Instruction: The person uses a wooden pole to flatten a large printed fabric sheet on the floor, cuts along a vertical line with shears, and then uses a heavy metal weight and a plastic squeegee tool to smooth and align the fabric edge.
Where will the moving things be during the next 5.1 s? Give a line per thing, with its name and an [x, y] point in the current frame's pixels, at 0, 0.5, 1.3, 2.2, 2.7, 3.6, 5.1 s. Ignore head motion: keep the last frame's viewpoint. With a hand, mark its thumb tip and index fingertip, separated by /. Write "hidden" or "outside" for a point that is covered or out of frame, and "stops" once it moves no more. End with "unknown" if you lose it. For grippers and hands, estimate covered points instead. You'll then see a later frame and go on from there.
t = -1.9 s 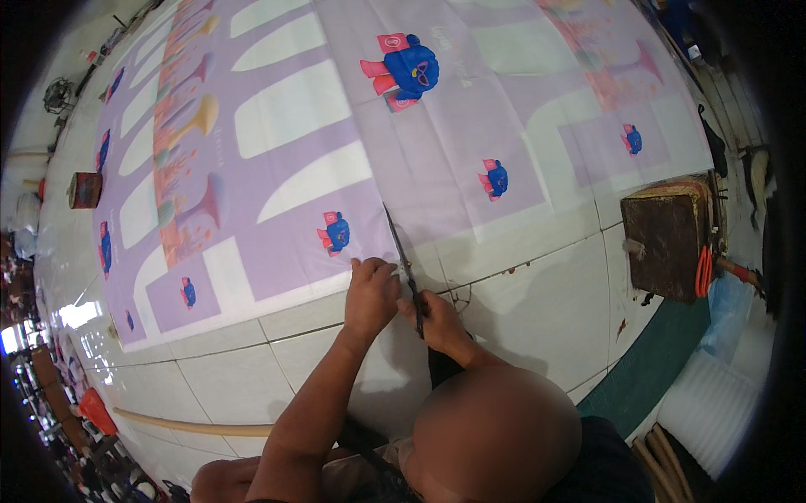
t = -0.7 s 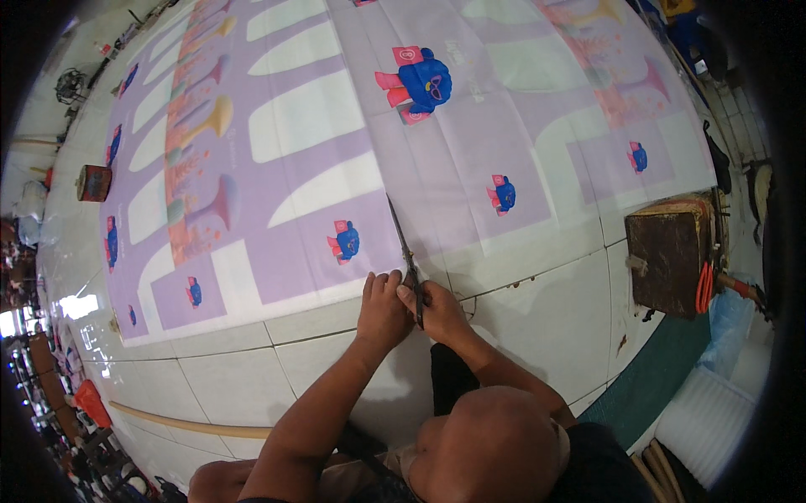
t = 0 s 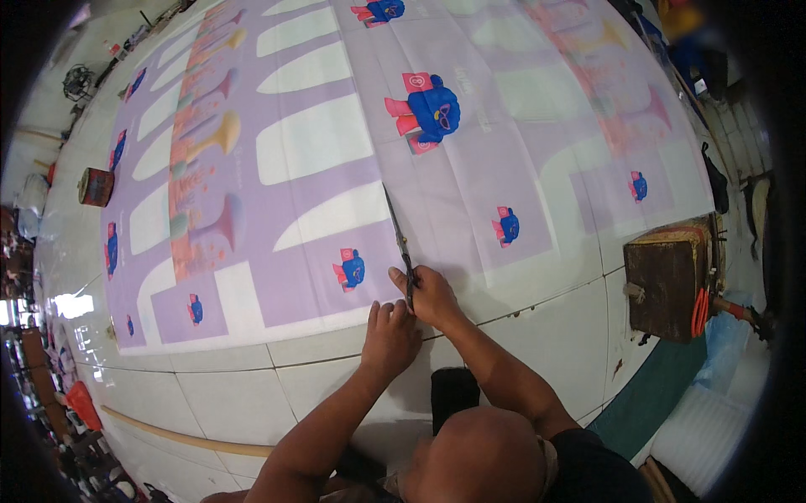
large black shears: [402, 246] [387, 192] [380, 164] [365, 118] [357, 87] [357, 87] [352, 71]
left hand: [416, 333]/[411, 306] [420, 338]/[416, 303] [420, 345]/[418, 307] [419, 347]/[419, 309] [418, 346]/[420, 310] [378, 155]/[347, 124] [384, 182]/[354, 153]
right hand: [392, 271]/[413, 290] [376, 211]/[396, 240] [370, 184]/[390, 212] [354, 130]/[373, 155] [343, 88]/[360, 116] [344, 97]/[361, 119] [340, 82]/[354, 95]

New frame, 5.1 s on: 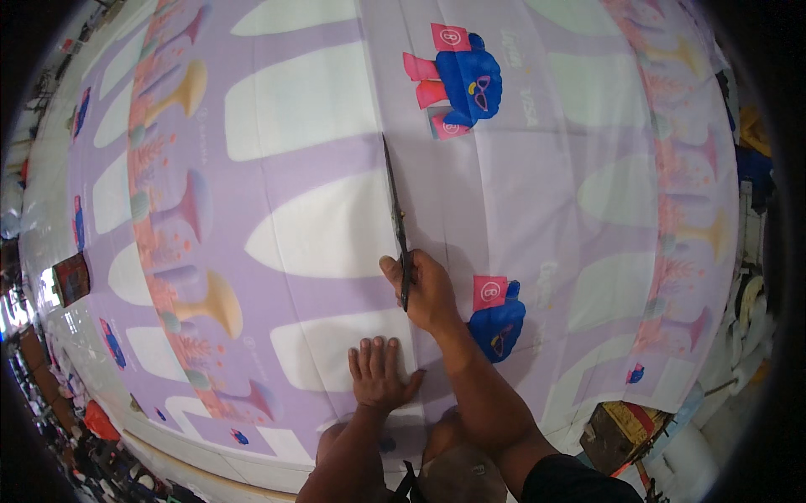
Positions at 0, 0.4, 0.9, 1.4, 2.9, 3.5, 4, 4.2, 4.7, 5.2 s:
large black shears: [399, 223] [390, 159] [378, 91] [372, 70] [370, 43] [361, 4] [360, 1] outside outside outside
right hand: [382, 262]/[400, 278] [371, 194]/[395, 219] [356, 108]/[386, 143] [348, 86]/[376, 121] [357, 63]/[370, 92] [348, 15]/[366, 47] [348, 9]/[364, 46] outside/[362, 13] outside/[357, 7] outside

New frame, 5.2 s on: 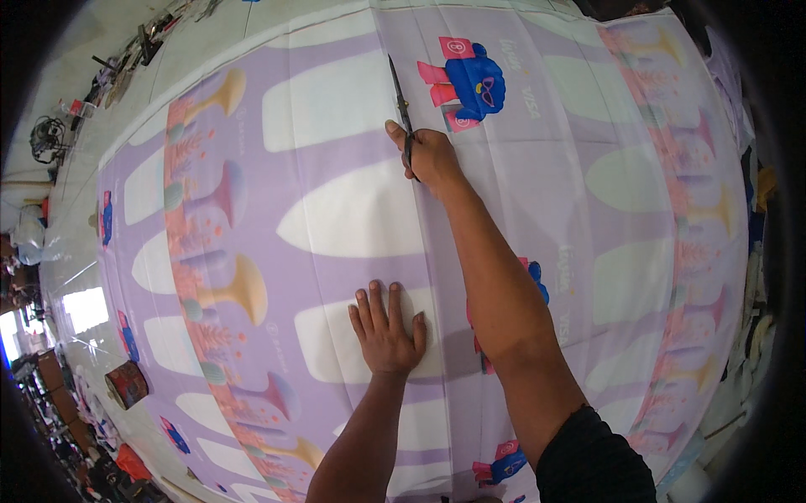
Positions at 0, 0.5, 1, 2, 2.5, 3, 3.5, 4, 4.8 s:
large black shears: [403, 109] [397, 74] [391, 48] [581, 413] [547, 379] [551, 388] [562, 449] [549, 476] hidden
left hand: [416, 316]/[392, 286] [419, 320]/[394, 290] [423, 325]/[397, 295] [427, 315]/[402, 283] [412, 306]/[372, 271] outside outside outside [328, 499]/[318, 492]
right hand: [385, 126]/[407, 154] [375, 74]/[394, 112] [367, 50]/[388, 72] [547, 422]/[570, 412] [531, 411]/[554, 403] [526, 446]/[545, 428] [529, 489]/[545, 478] outside/[516, 501] outside/[405, 498]

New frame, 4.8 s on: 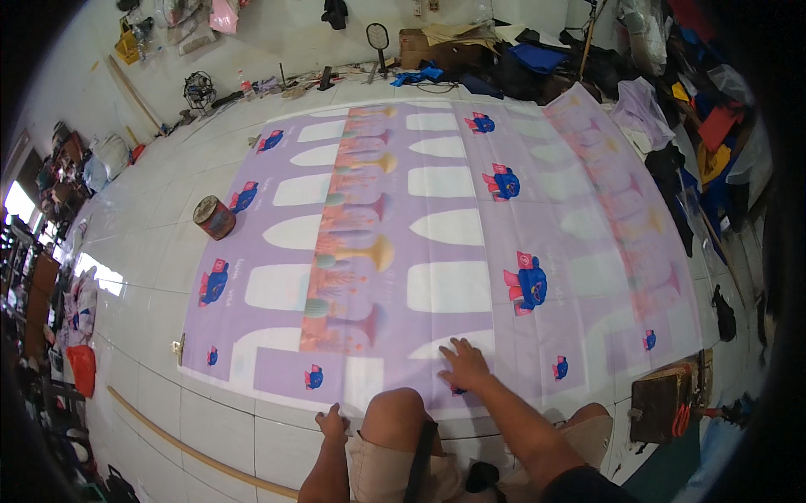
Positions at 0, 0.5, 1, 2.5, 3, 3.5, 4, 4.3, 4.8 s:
left hand: [336, 404]/[322, 411] [325, 401]/[324, 402] [332, 414]/[329, 410] [294, 404]/[290, 400] [372, 375]/[354, 354] [386, 373]/[366, 353] [315, 402]/[300, 402] [322, 408]/[315, 412] [341, 402]/[343, 407]
right hand: [442, 375]/[443, 347] [484, 363]/[497, 347] [592, 347]/[601, 341] [500, 402]/[511, 382] [439, 360]/[438, 336] [439, 345]/[448, 320] [460, 341]/[472, 316] [471, 345]/[480, 315] [554, 347]/[558, 329]

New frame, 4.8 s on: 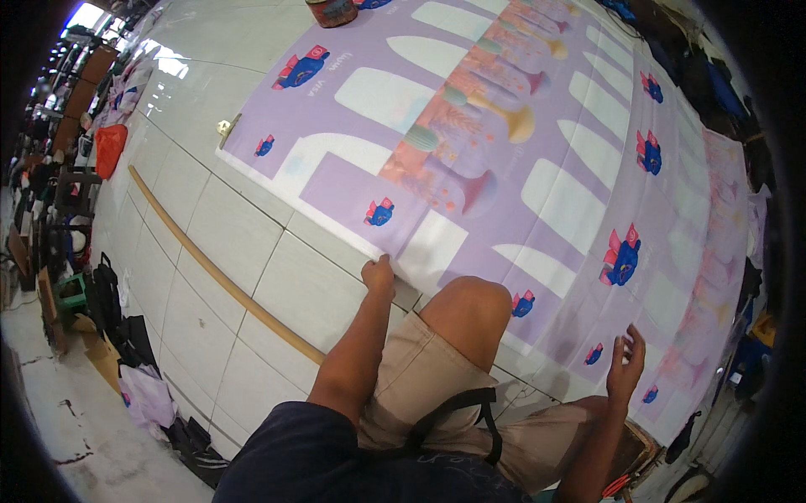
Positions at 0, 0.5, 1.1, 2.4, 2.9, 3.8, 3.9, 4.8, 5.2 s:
long lilac printed fabric sheet: [674, 258] [674, 258] [674, 258] [734, 344] hidden [760, 195] hidden hidden hidden
left hand: [386, 253]/[384, 259] [389, 250]/[390, 257] [400, 292]/[396, 286] [461, 502]/[464, 489] unknown
right hand: [620, 340]/[631, 326] [603, 345]/[606, 336] [618, 336]/[619, 331] unknown

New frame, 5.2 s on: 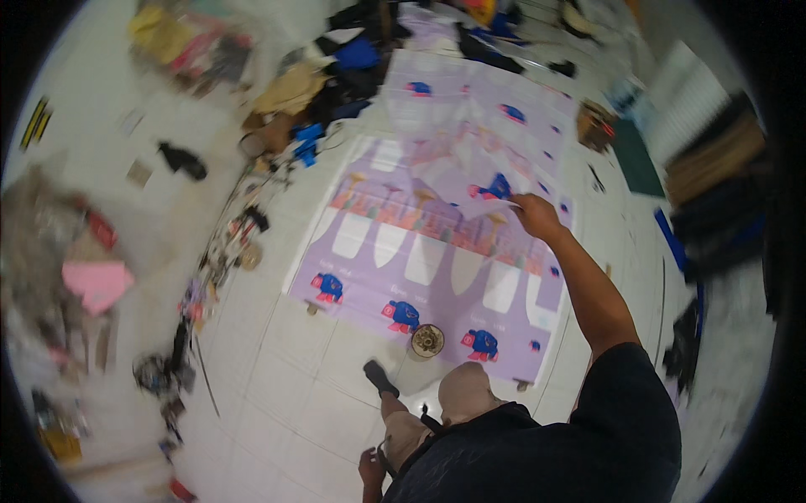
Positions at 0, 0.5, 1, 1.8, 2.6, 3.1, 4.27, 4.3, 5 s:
long lilac printed fabric sheet: [479, 132] [482, 149] [485, 251] [458, 252] [459, 277] [464, 263] [419, 248] [415, 245] [412, 253]
left hand: [379, 451]/[372, 450] [383, 279]/[379, 275] [454, 287]/[458, 291] [353, 288]/[363, 287] [340, 269]/[342, 266] [323, 275]/[320, 269] [311, 282]/[307, 282] [308, 283]/[303, 284] [339, 305]/[344, 307]
right hand: [515, 208]/[511, 199] [534, 209]/[531, 196] [504, 333]/[507, 331] [528, 356]/[532, 353] [552, 366]/[557, 362] [537, 366]/[543, 361] [512, 367]/[515, 367] [511, 366]/[514, 367] [435, 354]/[445, 341]

